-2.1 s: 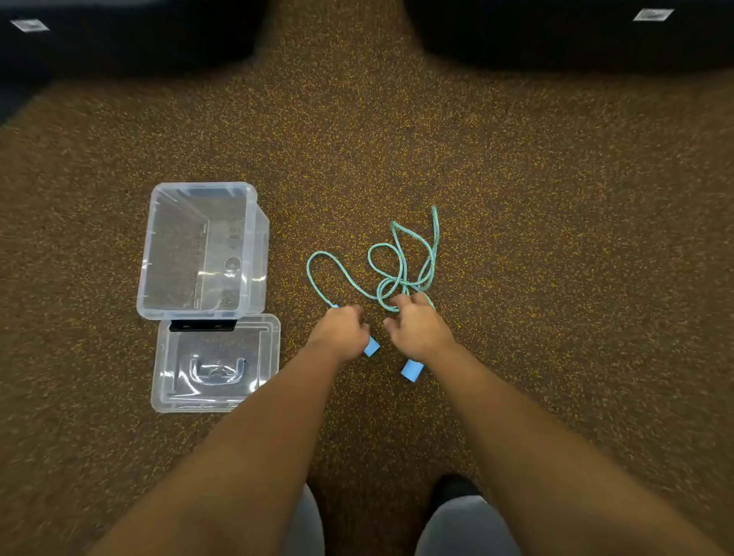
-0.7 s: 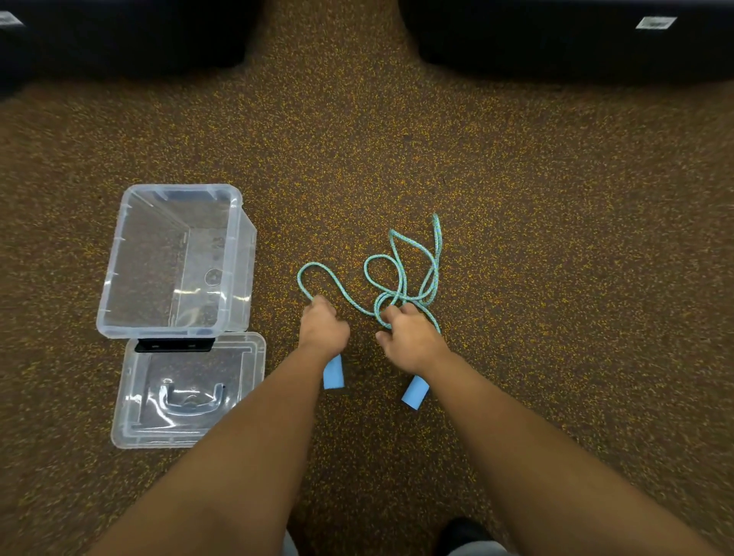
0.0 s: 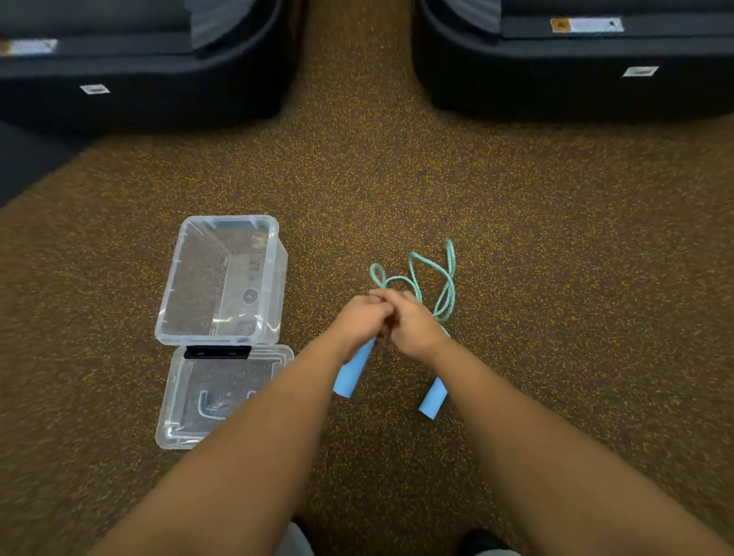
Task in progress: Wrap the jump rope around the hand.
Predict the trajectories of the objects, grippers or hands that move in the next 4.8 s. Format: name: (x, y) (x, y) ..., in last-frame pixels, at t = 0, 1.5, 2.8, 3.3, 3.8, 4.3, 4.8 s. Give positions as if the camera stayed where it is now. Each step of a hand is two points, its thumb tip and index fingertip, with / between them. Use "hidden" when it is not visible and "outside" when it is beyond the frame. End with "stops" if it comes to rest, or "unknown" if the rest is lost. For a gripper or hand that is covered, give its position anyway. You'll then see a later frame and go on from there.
green jump rope with blue handles: (404, 312) (419, 334) (420, 323) (430, 317) (435, 316) (434, 317) (436, 309)
left hand: (389, 311)/(394, 318) (445, 276)/(482, 244) (420, 255)/(434, 179) (441, 256)/(456, 189) (494, 284)/(501, 245) (503, 283)/(533, 265) (491, 244)/(542, 171)
right hand: (392, 330)/(372, 295) (410, 271)/(413, 239) (397, 293)/(406, 308) (427, 272)/(408, 267) (441, 208)/(446, 223) (449, 201)/(434, 208) (431, 242)/(409, 247)

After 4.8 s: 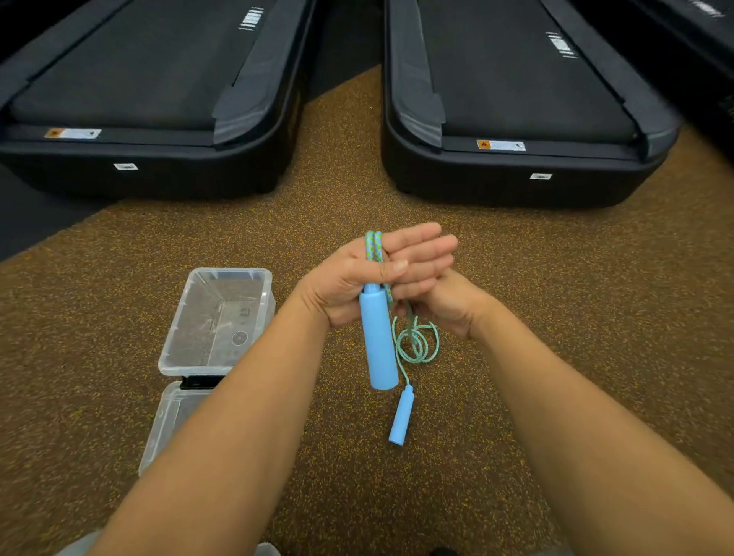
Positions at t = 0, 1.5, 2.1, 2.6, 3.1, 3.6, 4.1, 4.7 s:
green jump rope with blue handles: (390, 321) (389, 320) (382, 317) (380, 316) (381, 309) (386, 307) stops
left hand: (415, 276)/(445, 239) (416, 287)/(425, 279) (404, 300)/(429, 279) (413, 272)/(440, 286) (411, 283)/(423, 245) (391, 298)/(415, 237) (406, 300)/(428, 245) (413, 317)/(437, 276)
right hand: (387, 281)/(374, 284) (396, 265)/(399, 276) (387, 247)/(391, 250) (394, 255)/(382, 263) (379, 291)/(366, 289) (399, 304)/(392, 313) (408, 291)/(415, 297) (395, 258)/(411, 260)

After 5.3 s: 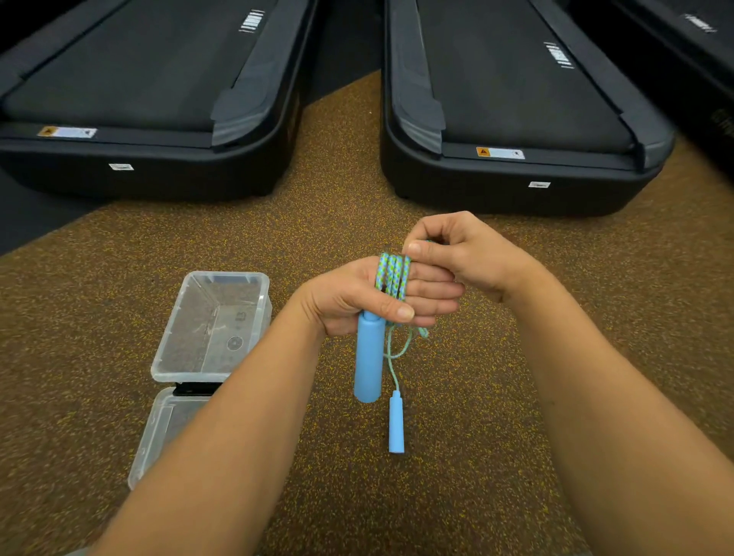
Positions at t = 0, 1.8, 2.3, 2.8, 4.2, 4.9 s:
green jump rope with blue handles: (385, 315) (397, 314) (389, 301) (388, 300) (388, 306) (373, 284)
left hand: (418, 324)/(456, 287) (423, 255)/(461, 273) (403, 239)/(432, 244) (413, 282)/(429, 258) (424, 272)/(449, 277) (385, 231)/(413, 228)
right hand: (405, 251)/(405, 259) (412, 255)/(392, 272) (400, 291)/(390, 294) (411, 284)/(416, 290) (411, 250)/(417, 266) (398, 331)/(386, 324)

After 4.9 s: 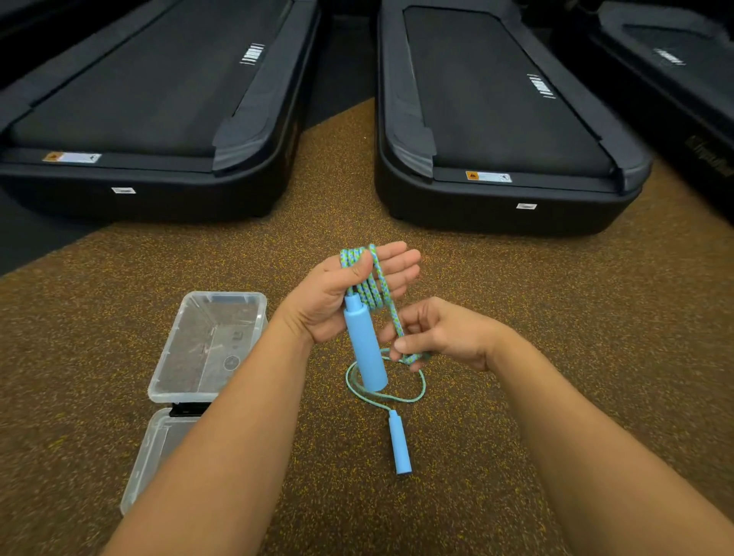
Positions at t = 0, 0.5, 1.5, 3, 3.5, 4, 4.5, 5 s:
green jump rope with blue handles: (369, 304) (363, 302) (371, 308) (371, 296) (371, 304) (378, 316) (387, 326) (370, 300)
left hand: (380, 254)/(406, 251) (370, 259)/(392, 256) (385, 270)/(407, 264) (381, 247)/(413, 242) (380, 259)/(404, 259) (406, 282)/(422, 292) (419, 300)/(440, 309) (390, 258)/(422, 260)
right hand: (393, 349)/(382, 342) (404, 329)/(392, 337) (400, 301)/(380, 283) (381, 309)/(378, 320) (400, 322)/(398, 333) (398, 275)/(407, 283) (407, 264)/(410, 271) (387, 306)/(382, 323)

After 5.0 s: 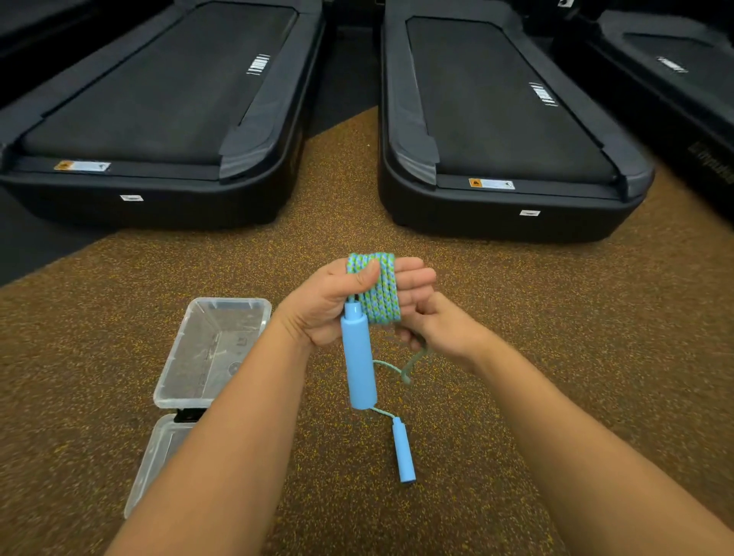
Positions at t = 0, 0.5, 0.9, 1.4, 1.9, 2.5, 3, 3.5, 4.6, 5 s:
green jump rope with blue handles: (374, 307) (371, 307) (375, 315) (390, 323) (397, 329) (387, 317) (376, 306) (386, 309) (402, 317) (398, 318)
left hand: (394, 266)/(426, 268) (389, 276)/(408, 269) (375, 253)/(415, 286) (374, 243)/(441, 310) (410, 266)/(447, 319) (415, 292)/(442, 298) (350, 233)/(418, 278) (374, 242)/(430, 289) (410, 251)/(466, 311) (421, 275)/(455, 303)
right hand: (391, 313)/(386, 330) (388, 335)/(387, 354) (396, 319)/(407, 327) (404, 276)/(407, 284) (411, 279)/(404, 292) (399, 314)/(380, 320) (391, 347)/(388, 365) (398, 322)/(410, 338) (417, 292)/(408, 305) (410, 297)/(393, 311)

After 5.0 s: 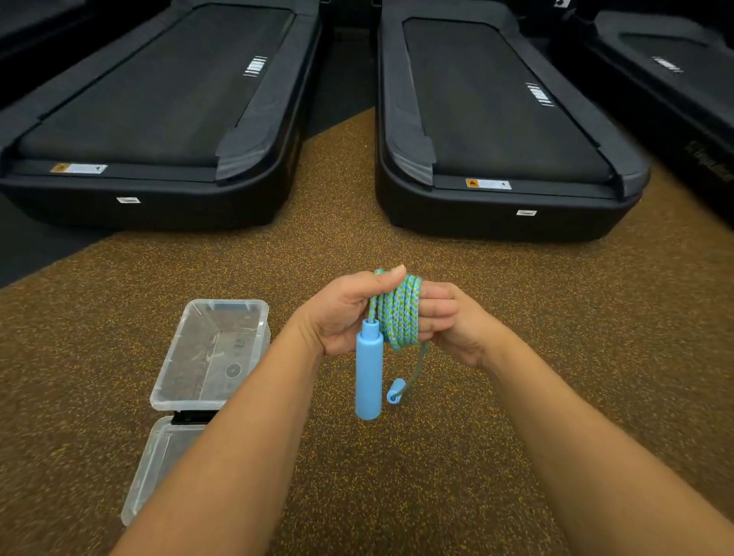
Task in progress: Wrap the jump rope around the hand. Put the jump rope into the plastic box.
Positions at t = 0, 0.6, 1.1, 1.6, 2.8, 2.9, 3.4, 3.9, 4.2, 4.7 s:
green jump rope with blue handles: (393, 319) (383, 301) (384, 303) (400, 318) (385, 304) (381, 302) (372, 302) (372, 304) (380, 317) (392, 331)
left hand: (415, 276)/(450, 303) (384, 249)/(427, 267) (380, 248)/(418, 272) (406, 261)/(446, 296) (374, 233)/(439, 277) (365, 232)/(429, 272) (353, 233)/(413, 268) (365, 247)/(409, 283) (388, 269)/(412, 310) (420, 311)/(436, 327)
right hand: (405, 298)/(389, 312) (382, 331)/(379, 342) (393, 337)/(401, 352) (407, 272)/(416, 281) (386, 337)/(379, 343) (383, 346)/(379, 358) (381, 350)/(379, 365) (387, 346)/(385, 344) (399, 331)/(399, 315) (412, 307)/(395, 289)

